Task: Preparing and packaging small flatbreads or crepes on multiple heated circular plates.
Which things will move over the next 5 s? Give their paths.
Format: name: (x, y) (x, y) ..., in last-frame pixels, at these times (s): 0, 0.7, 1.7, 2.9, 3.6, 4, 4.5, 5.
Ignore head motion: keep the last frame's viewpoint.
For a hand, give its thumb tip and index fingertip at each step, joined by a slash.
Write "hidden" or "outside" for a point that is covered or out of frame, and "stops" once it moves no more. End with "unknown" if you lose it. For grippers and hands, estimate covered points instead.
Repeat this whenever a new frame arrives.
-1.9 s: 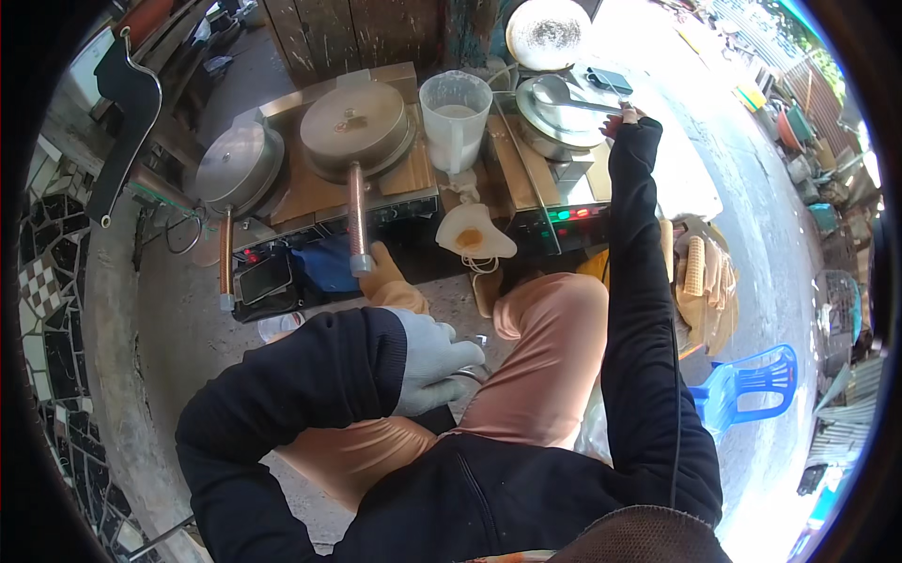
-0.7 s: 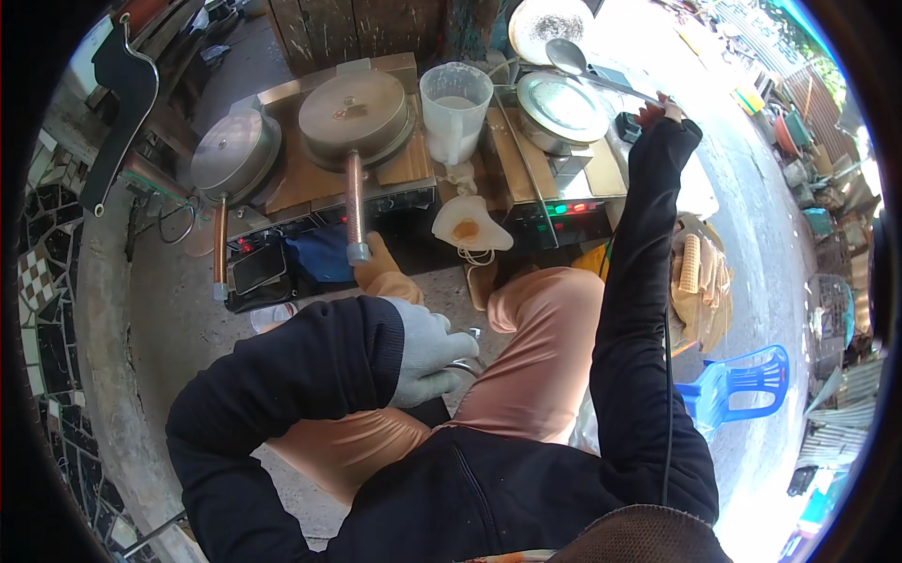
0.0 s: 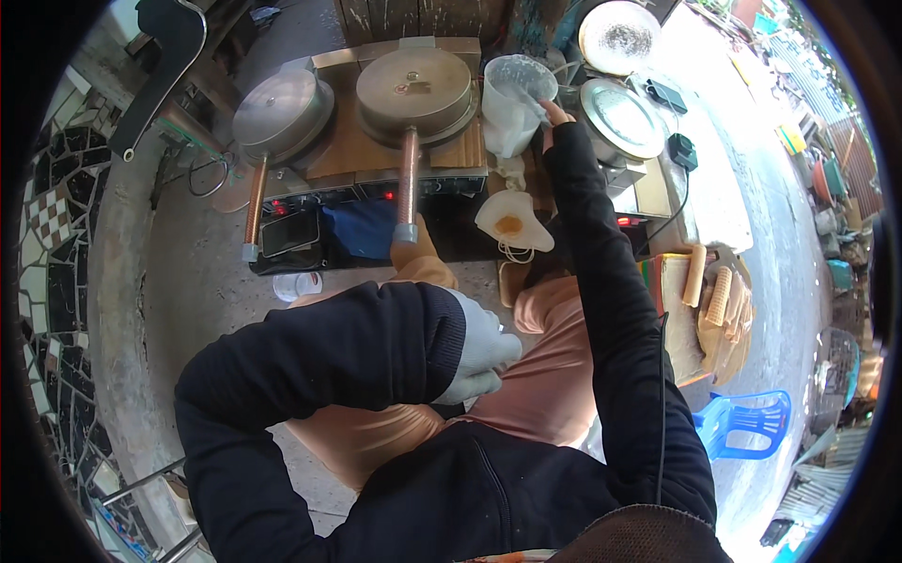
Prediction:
metal ladle: (533, 104) (546, 71) stops
brownish waffle iron lid with copper handle: (413, 87) (437, 88) (447, 56) (438, 93) stops
grey waffle iron lid with copper handle: (278, 108) (278, 108) hidden (312, 82) (272, 107) (291, 113) (338, 129) (338, 129)
left hand: (489, 376)/(502, 353) (412, 211)/(419, 171) (405, 42)/(435, 72) (234, 182)/(226, 153) (246, 201)/(231, 191) (405, 88)/(419, 60) (457, 240)/(484, 231) (442, 238)/(467, 229)
right hand: (548, 122)/(546, 95) (475, 280)/(484, 272) (486, 285)/(492, 267) (401, 238)/(401, 238) (500, 265)/(502, 266) (555, 384)/(567, 360) (695, 443)/(693, 449) (660, 460)/(661, 463)

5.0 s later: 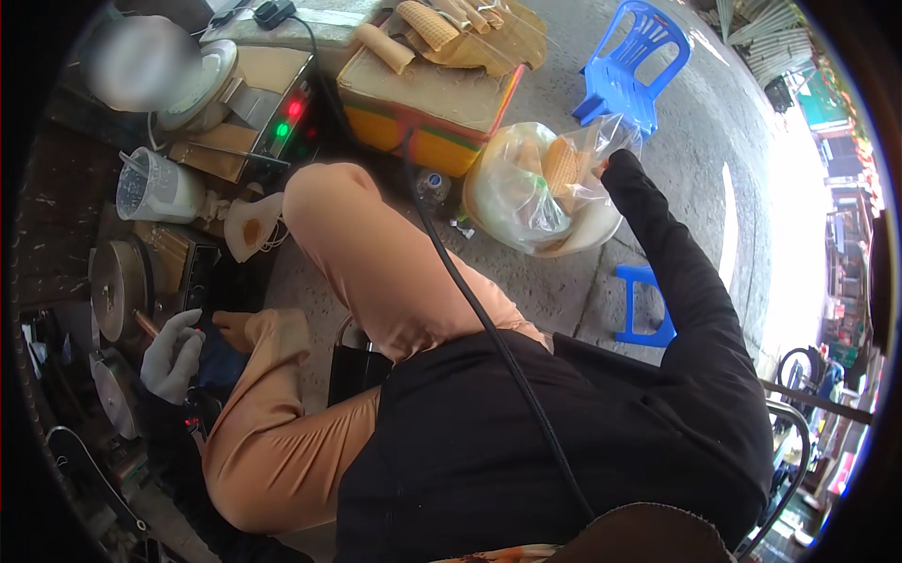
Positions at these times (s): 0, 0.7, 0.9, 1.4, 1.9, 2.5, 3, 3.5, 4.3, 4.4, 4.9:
clear plastic bag of wafers: (569, 165) (534, 81) (451, 64) (390, 70) (274, 95) (289, 93) (282, 100) (285, 104) (273, 94) (273, 96) (265, 116)
small white plastic chair: (589, 228) (589, 228) (589, 228) (589, 228) (618, 209) (581, 250) (602, 210) (611, 218) (605, 256) stops
translucent plastic bag of supplies: (513, 191) (513, 191) (513, 191) (513, 191) (541, 188) (500, 238) (515, 210) (518, 215) (541, 206) stops
left hand: (193, 344)/(198, 313) (188, 176)/(201, 133) outside outside (166, 20)/outside (188, 8)/outside (171, 18)/outside (166, 29)/(176, 5) (145, 36)/(161, 9) (141, 55)/(160, 28) (163, 69)/(182, 55)
right hand: (597, 173)/(604, 173) (607, 13)/(610, 4) outside outside (600, 212)/(593, 210) (572, 286)/(575, 265) (605, 225)/(604, 215) (569, 187)/(572, 184) (461, 51)/(465, 48) (390, 47)/(399, 41) (401, 26)/(402, 25)

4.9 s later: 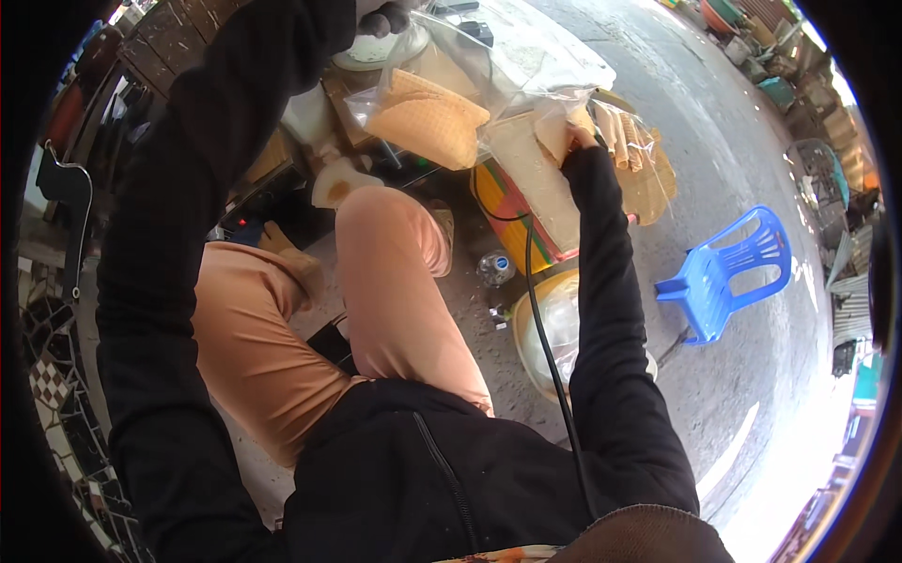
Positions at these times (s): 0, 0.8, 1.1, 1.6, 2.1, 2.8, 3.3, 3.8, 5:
clear plastic bag of wafers: (427, 113) (449, 234) (357, 321) (373, 310) (393, 300) (377, 307) (353, 302) (361, 306) (371, 276)
rolled wafer: (555, 134) (538, 123) (411, 238) (413, 248) (395, 287) (381, 291) (353, 275) hidden hidden
rolled wafer: hidden hidden hidden hidden (627, 152) (663, 38) (370, 202) (379, 248) hidden
left hand: (380, 13)/(400, 14) (496, 40)/(517, 57) (341, 208)/(371, 215) (323, 234)/(383, 183) (299, 242)/(352, 163) (280, 254)/(340, 173) (277, 228)/(319, 202) (317, 221)/(326, 227) (288, 197)/(287, 200)
right hand: (580, 123)/(582, 122) (589, 117)/(561, 90) (468, 202)/(440, 193) (419, 194)/(436, 217) (636, 114)/(649, 113) (656, 86)/(662, 52) (418, 272)/(374, 236) (449, 271)/(419, 236) (424, 190)/(437, 162)

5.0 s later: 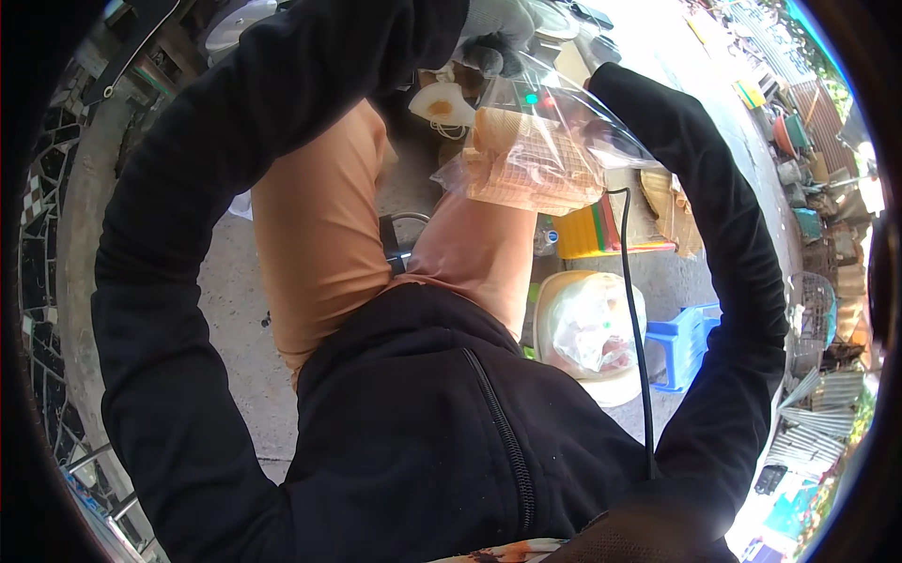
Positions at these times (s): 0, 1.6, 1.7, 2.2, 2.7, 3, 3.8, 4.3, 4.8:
clear plastic bag of wafers: (533, 158) (520, 160) (525, 161) (635, 134) (680, 299) (650, 330) (636, 335) (629, 331) (629, 331)
left hand: (507, 60)/(510, 60) (507, 70)/(535, 64) (519, 57)/(553, 54) outside outside outside outside/(437, 0) (422, 1)/(438, 2) (429, 0)/(443, 2)
right hand: (616, 117)/(615, 108) (591, 74)/(595, 58) (598, 82)/(605, 72) (813, 265)/(813, 253) (730, 267)/(736, 265) (695, 336)/(700, 328) (673, 360)/(677, 356) (700, 358)/(695, 358) (603, 391)/(593, 385)

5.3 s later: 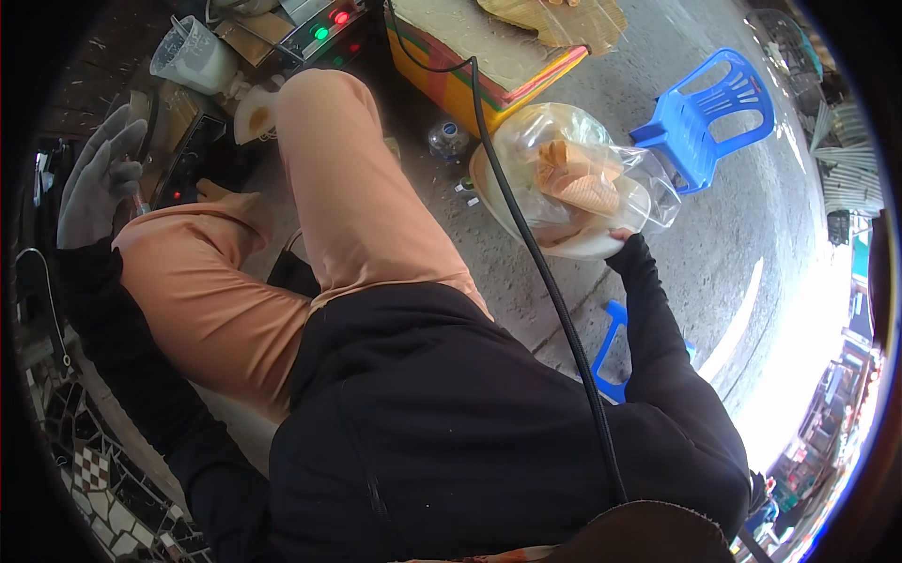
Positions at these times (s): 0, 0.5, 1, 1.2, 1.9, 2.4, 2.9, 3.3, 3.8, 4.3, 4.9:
brownish waffle iron lid with copper handle: hidden hidden hidden hidden hidden hidden hidden hidden hidden (110, 111) (110, 131)
left hand: (110, 149)/(131, 118) (108, 145)/(132, 114) (107, 145)/(132, 112) (110, 146)/(122, 116) (119, 144)/(130, 114) (116, 146)/(131, 118) (118, 146)/(138, 116) outside unknown
right hand: (610, 242)/(608, 226) (647, 233)/(644, 229) (624, 210)/(623, 139) (631, 199)/(640, 153) (662, 143)/(663, 135) (667, 173)/(657, 160) (503, 255)/(496, 259) (186, 140)/(189, 148) (180, 165)/(185, 174) (186, 179)/(191, 183) (206, 177)/(213, 175)

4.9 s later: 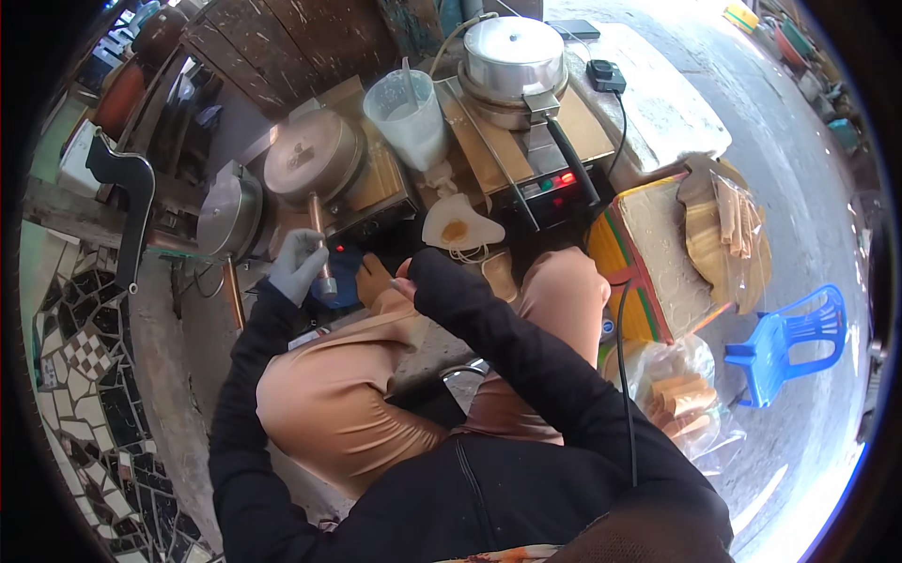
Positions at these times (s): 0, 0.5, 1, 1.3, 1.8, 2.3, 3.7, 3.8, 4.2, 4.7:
brownish waffle iron lid with copper handle: (307, 153) (276, 105) (273, 106) (292, 160) (304, 158) stops
grey waffle iron lid with copper handle: (225, 213) (225, 213) (225, 213) (225, 213) (229, 213) (203, 210) (222, 231) stops
left hand: (322, 251)/(322, 238) (156, 111)/(192, 87) (147, 119)/(186, 100) (300, 235)/(322, 230) (240, 312)/(240, 310) (152, 285)/(159, 270) (451, 234)/(449, 210) (455, 234)/(452, 212) (469, 205)/(464, 181) (343, 218)/(392, 214)
right hand: (404, 284)/(408, 281) (413, 283)/(419, 278) (409, 287)/(412, 280) (418, 286)/(422, 277) (420, 283)/(422, 273) (423, 285)/(418, 274) (456, 343)/(465, 332) (459, 345)/(468, 334) (482, 234)/(460, 199) (398, 281)/(353, 249)

